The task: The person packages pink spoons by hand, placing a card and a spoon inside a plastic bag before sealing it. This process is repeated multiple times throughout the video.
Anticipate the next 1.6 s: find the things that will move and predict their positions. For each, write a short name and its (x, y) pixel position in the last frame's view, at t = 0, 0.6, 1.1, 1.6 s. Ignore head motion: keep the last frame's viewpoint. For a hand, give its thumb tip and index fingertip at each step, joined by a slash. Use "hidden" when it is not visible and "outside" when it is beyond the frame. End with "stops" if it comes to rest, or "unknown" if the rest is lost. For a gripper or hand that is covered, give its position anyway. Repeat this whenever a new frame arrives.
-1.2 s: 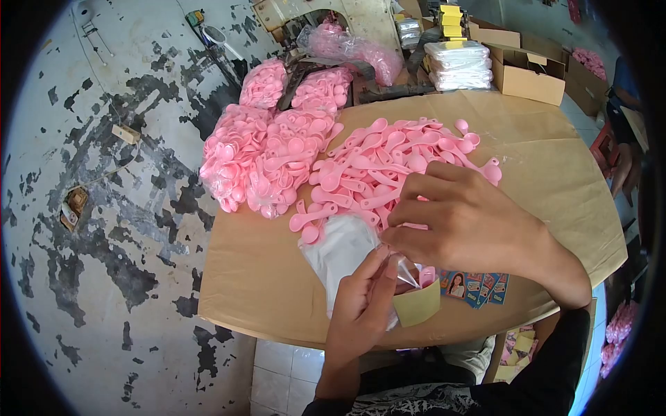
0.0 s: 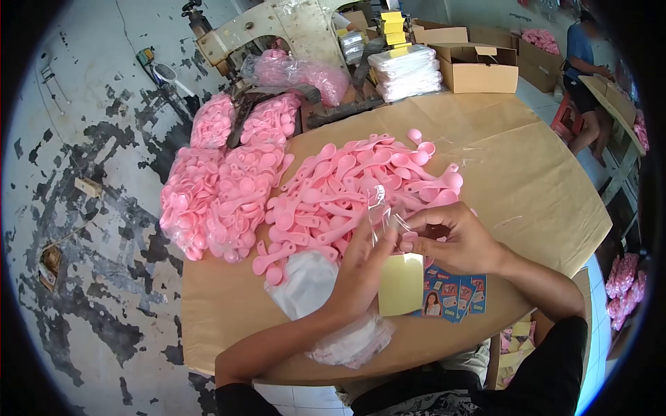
clear plastic bag with yellow card and pink spoon: (401, 272) (413, 257) (406, 261) (408, 261)
left hand: (386, 231)/(392, 207) (390, 232)/(405, 221) (384, 236)/(402, 231) (394, 258)/(386, 245)
right hand: (406, 249)/(393, 231) (422, 225)/(413, 221) (440, 230)/(423, 233) (441, 223)/(431, 213)

